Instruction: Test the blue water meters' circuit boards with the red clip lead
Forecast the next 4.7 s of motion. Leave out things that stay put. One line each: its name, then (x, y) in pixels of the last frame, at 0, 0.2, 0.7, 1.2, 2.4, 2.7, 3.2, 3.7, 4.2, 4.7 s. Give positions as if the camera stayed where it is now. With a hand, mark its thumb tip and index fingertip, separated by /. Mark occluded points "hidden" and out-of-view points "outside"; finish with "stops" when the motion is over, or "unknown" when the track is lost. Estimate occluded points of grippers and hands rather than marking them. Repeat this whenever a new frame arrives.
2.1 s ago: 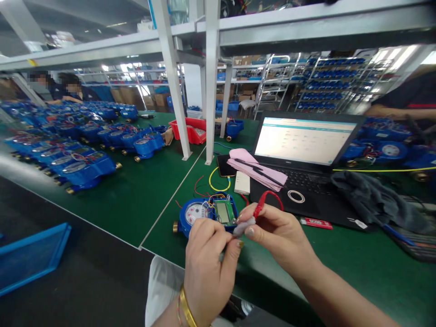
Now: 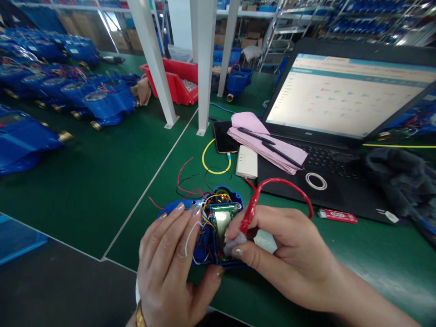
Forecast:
left hand: (211, 257)/(200, 220) (211, 260)/(200, 222) (211, 259)/(201, 218) (209, 258)/(201, 219) (203, 253)/(202, 225) (202, 250)/(202, 224) (204, 246)/(202, 222) (204, 255)/(200, 225) stops
right hand: (233, 242)/(230, 243) (234, 246)/(233, 252) (229, 244)/(229, 248) (229, 250)/(228, 249) (229, 255)/(225, 254) (229, 251)/(225, 255) (227, 253)/(225, 254) (227, 251)/(226, 255) stops

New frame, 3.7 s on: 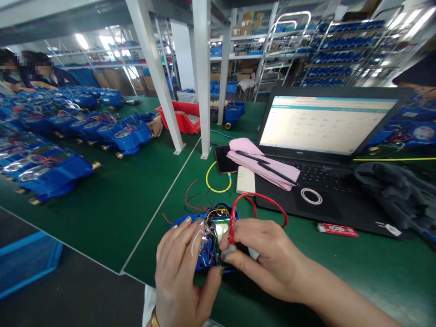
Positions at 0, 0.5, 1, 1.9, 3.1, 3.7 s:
red clip lead: (251, 196) (251, 197) (251, 197) (254, 197) (331, 238) (331, 238)
left hand: (209, 261)/(205, 233) (211, 261)/(205, 233) (209, 260)/(204, 232) (210, 258)/(204, 232) (174, 226)/(167, 197) (193, 208)/(195, 215)
right hand: (225, 252)/(226, 257) (225, 254)/(225, 259) (226, 254)/(226, 259) (225, 255)/(227, 260) (239, 249)/(233, 201) (224, 269)/(225, 203)

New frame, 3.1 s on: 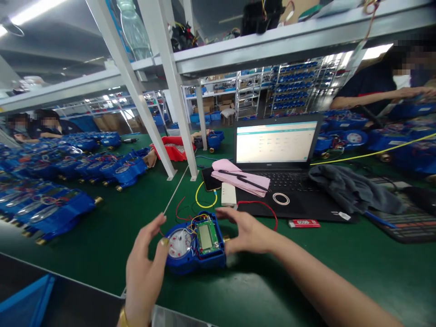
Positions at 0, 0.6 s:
left hand: (167, 232)/(162, 213) (176, 212)/(180, 219)
right hand: (222, 249)/(217, 211) (213, 270)/(210, 214)

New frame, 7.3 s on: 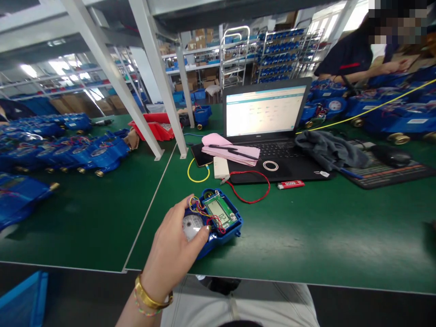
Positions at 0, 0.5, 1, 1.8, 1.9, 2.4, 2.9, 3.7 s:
left hand: (202, 225)/(194, 198) (203, 229)/(194, 197) (197, 222)/(190, 197) (201, 222)/(203, 222) (200, 221)/(203, 223) (202, 227)/(205, 227) (207, 226)/(203, 209) (203, 220)/(210, 217)

